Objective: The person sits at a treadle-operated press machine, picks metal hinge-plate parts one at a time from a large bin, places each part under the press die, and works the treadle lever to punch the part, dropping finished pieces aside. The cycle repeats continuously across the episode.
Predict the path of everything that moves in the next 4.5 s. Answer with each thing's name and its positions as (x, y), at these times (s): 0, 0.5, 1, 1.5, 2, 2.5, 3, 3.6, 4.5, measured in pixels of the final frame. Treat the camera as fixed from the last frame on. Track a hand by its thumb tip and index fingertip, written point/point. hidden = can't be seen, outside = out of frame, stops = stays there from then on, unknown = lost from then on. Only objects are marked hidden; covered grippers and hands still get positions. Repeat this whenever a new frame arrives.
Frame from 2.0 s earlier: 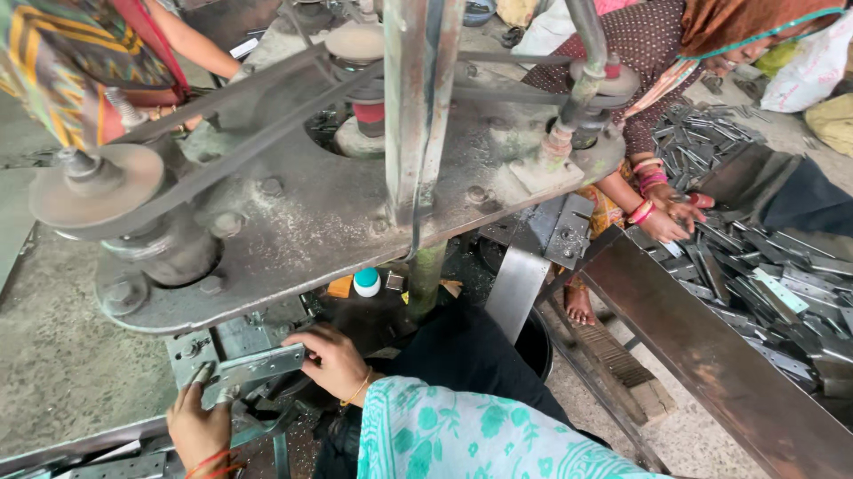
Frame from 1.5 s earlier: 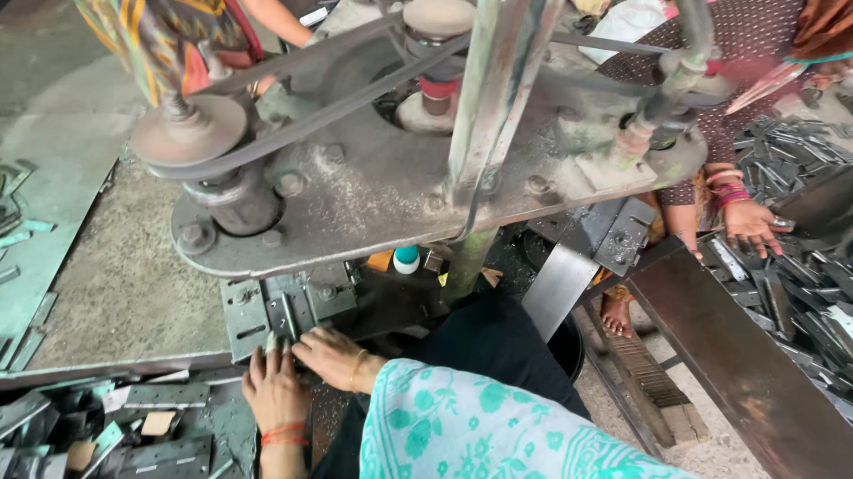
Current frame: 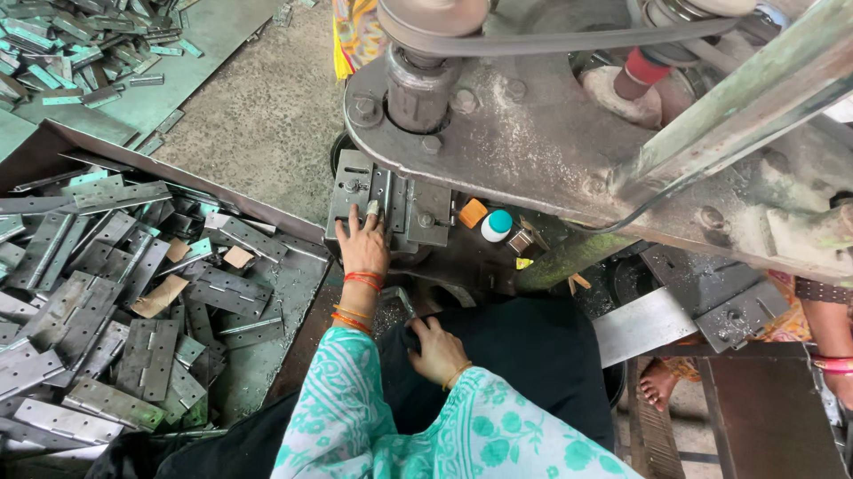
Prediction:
steel hinge with holes: (386, 206) (389, 202) (394, 197) (393, 193) (394, 192) (395, 191) (394, 191) (394, 178) (394, 177)
steel hinge with holes: (229, 291) (229, 291) (229, 291) (229, 291) (229, 291) (229, 291) (229, 291) (229, 291) (247, 294)
bent metal lever with black grip: (407, 306) (410, 312) (406, 297) (405, 296) (408, 302) (407, 296) (408, 304) (412, 311) (408, 287)
left hand: (381, 235)/(379, 216) (382, 236)/(383, 221) (387, 220)/(389, 205) (386, 227)/(388, 210) (389, 226)/(388, 211) (376, 234)/(386, 215) (388, 232)/(388, 216) (386, 211)/(385, 194) (259, 290)/(216, 307)
right hand: (410, 353)/(410, 323) (411, 362)/(410, 330) (412, 343)/(412, 313) (408, 338)/(408, 312) (412, 350)/(412, 323) (411, 341)/(411, 316) (413, 353)/(411, 325) (414, 357)/(412, 332) (418, 324)/(416, 300)

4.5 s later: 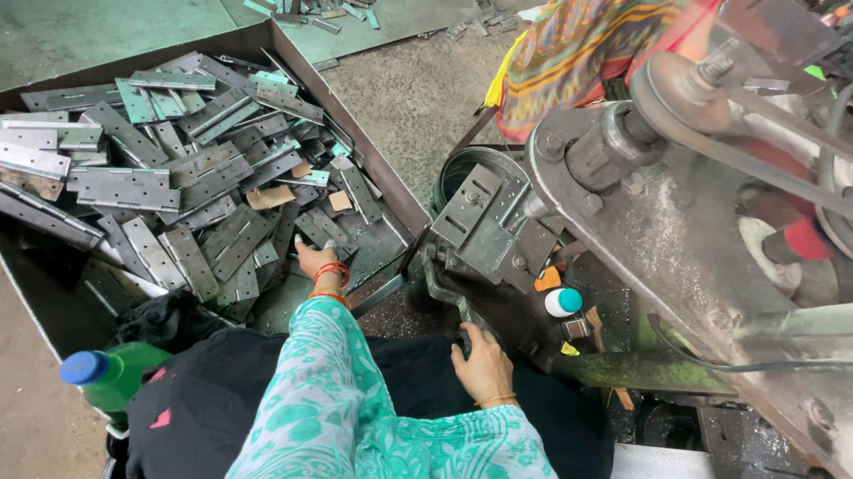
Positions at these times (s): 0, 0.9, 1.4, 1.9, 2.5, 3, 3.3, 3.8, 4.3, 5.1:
steel hinge with holes: (327, 234) (488, 238) (489, 237) (483, 232) (479, 229) (488, 227) (490, 227) (491, 227) (496, 228) (497, 224)
bent metal lever with black grip: (464, 309) (459, 316) (458, 309) (442, 330) (448, 321) (456, 309) (453, 321) (448, 329) (457, 311) (450, 330)
left hand: (333, 236)/(292, 230) (457, 288)/(467, 265) (454, 267)/(470, 258) (441, 262)/(463, 251) (447, 250)/(456, 236) (461, 250)/(466, 237) (465, 249)/(467, 238) (460, 255)/(466, 242) (476, 246)/(477, 238) (475, 244)/(482, 234)
right hand: (455, 346)/(464, 324) (441, 352)/(454, 330) (439, 347)/(455, 324) (420, 376)/(433, 350) (419, 364)/(433, 338) (436, 354)/(451, 332) (434, 367)/(445, 343) (428, 373)/(440, 348) (442, 353)/(455, 331) (429, 372)/(439, 349)

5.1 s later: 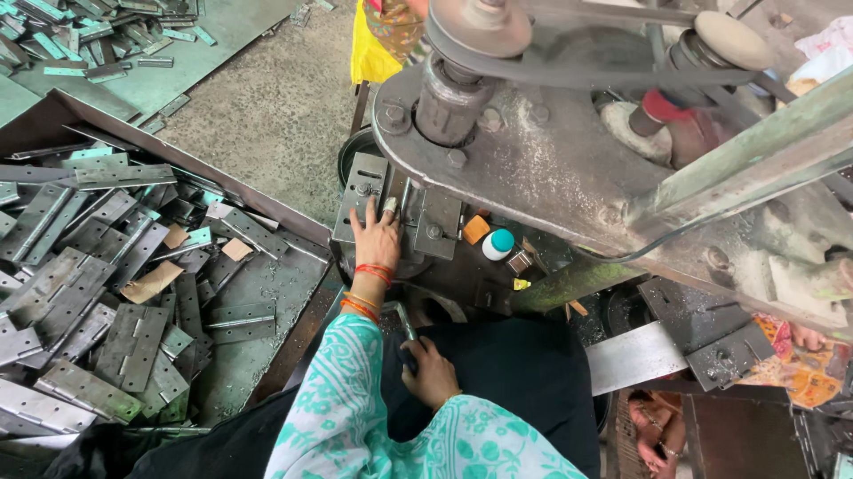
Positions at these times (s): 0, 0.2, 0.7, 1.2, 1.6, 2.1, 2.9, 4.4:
steel hinge with holes: (403, 204) (403, 204) (405, 196) (402, 199) (392, 240) (399, 258) (393, 240) (400, 204)
bent metal lever with black grip: (405, 321) (405, 316) (406, 322) (404, 301) (400, 297) (406, 301) (406, 301) (407, 312)
left hand: (394, 230)/(397, 217) (396, 234)/(396, 219) (398, 216)/(397, 205) (396, 220)/(391, 211) (379, 280)/(378, 262) (369, 260)/(363, 250) (388, 279)/(385, 256) (395, 236)/(392, 223)
right hand: (403, 368)/(403, 343) (405, 365)/(405, 337) (404, 367)/(404, 341) (404, 342)/(407, 318) (399, 339)/(404, 315) (422, 282)/(430, 260) (404, 281)/(404, 262) (409, 360)/(408, 329)

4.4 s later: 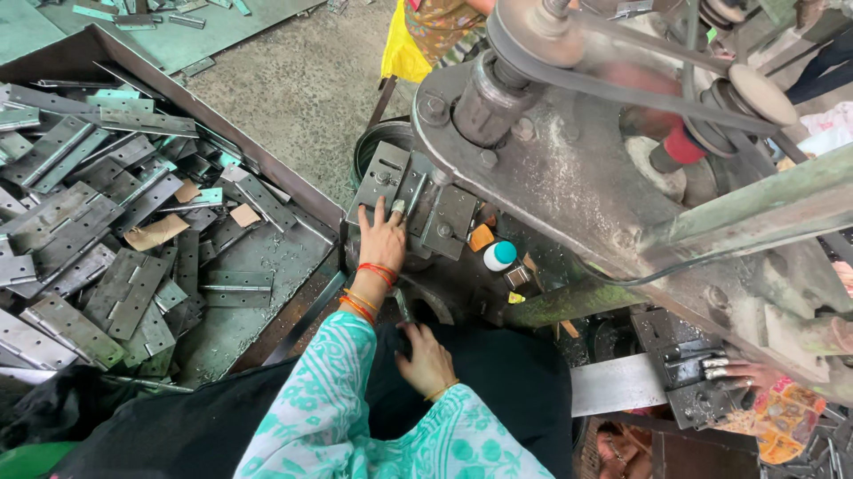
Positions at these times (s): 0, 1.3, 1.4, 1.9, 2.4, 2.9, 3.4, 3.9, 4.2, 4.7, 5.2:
steel hinge with holes: (414, 198) (423, 182) (424, 178) (424, 178) (424, 178) (424, 178) hidden hidden hidden hidden hidden
steel hinge with holes: (237, 289) (237, 289) (237, 289) (246, 289) (251, 283) (259, 271) (392, 242) (406, 229) (409, 221) (411, 214) (406, 212)
bent metal lever with black grip: (403, 306) (401, 312) (406, 308) (403, 286) (404, 286) (403, 286) (404, 289) (403, 289) (402, 289) (403, 299) (394, 313)
left hand: (403, 229)/(402, 216) (397, 233)/(399, 207) (364, 248)/(362, 213) (255, 272)/(266, 254) (262, 278)/(274, 245) (265, 255)/(273, 229) (384, 225)/(380, 186) (383, 275)/(388, 245) (387, 251)/(394, 235) (388, 242)/(393, 233) (366, 246)/(383, 225)
right hand: (397, 353)/(401, 323) (394, 359)/(399, 327) (400, 347)/(403, 317) (411, 322)/(413, 295) (412, 323)/(415, 297) (408, 324)/(412, 299) (397, 328)/(401, 304) (391, 335)/(399, 304) (394, 339)/(404, 307) (397, 348)/(404, 319) (381, 364)/(389, 331)

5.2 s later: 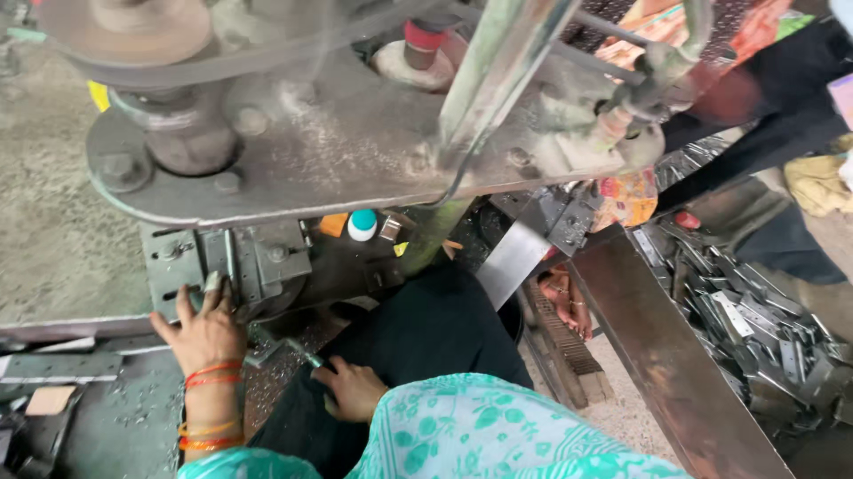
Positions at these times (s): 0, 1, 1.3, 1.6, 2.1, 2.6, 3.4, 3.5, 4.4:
steel hinge with holes: (229, 262) (227, 252) (228, 247) (224, 250) (219, 233) (222, 239) (221, 225) (224, 226) (236, 288)
bent metal lever with black grip: (301, 351) (283, 345) (283, 348) (290, 360) (289, 355) (276, 346) (280, 348) (293, 360) (277, 347)
left hand: (226, 315)/(227, 283) (247, 282)/(237, 270) (252, 276)/(242, 271) (251, 275)/(237, 262) (249, 249)/(241, 243) (250, 271)/(245, 258) (239, 242)/(233, 232) (239, 245)/(234, 232) (254, 324)/(244, 305)
right hand: (325, 402)/(310, 368) (323, 375)/(316, 344) (326, 381)/(316, 354) (332, 388)/(318, 364) (329, 375)/(319, 355) (318, 367)/(311, 342) (326, 372)/(316, 349) (333, 386)/(320, 364) (313, 374)/(306, 347)

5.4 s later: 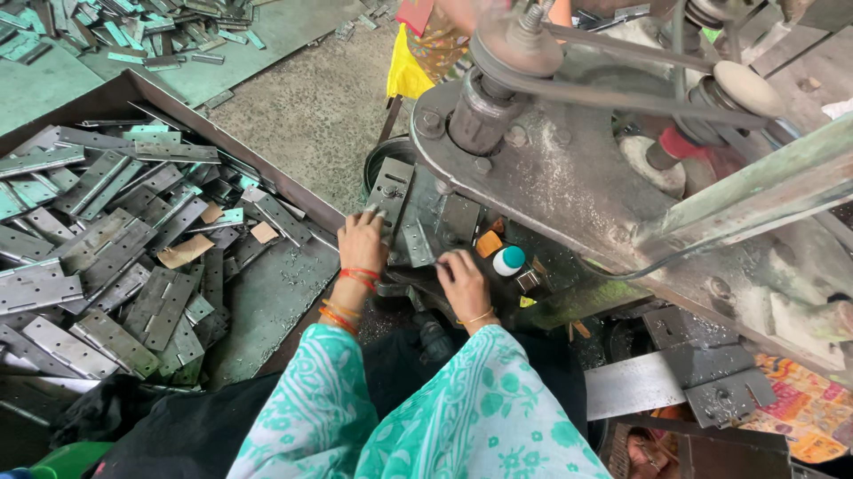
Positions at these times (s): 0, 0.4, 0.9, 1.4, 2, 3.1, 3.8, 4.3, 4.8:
steel hinge with holes: (416, 277) (411, 237) (418, 224) (419, 222) (421, 217) (420, 212) (422, 208) (425, 207) (426, 197)
left hand: (390, 239)/(385, 209) (398, 266)/(401, 251) (401, 254)/(408, 238) (403, 256)/(409, 242) (407, 245)/(412, 229) (412, 243)/(415, 229) (414, 239)/(418, 226) (416, 232)/(417, 220) (420, 222)/(418, 209)
right hand: (437, 263)/(442, 255) (409, 299)/(411, 279) (410, 363)/(413, 338) (410, 355)/(415, 330) (414, 348)/(421, 325) (412, 349)/(417, 325) (409, 352)/(411, 327) (402, 365)/(405, 341) (406, 358)/(409, 332)

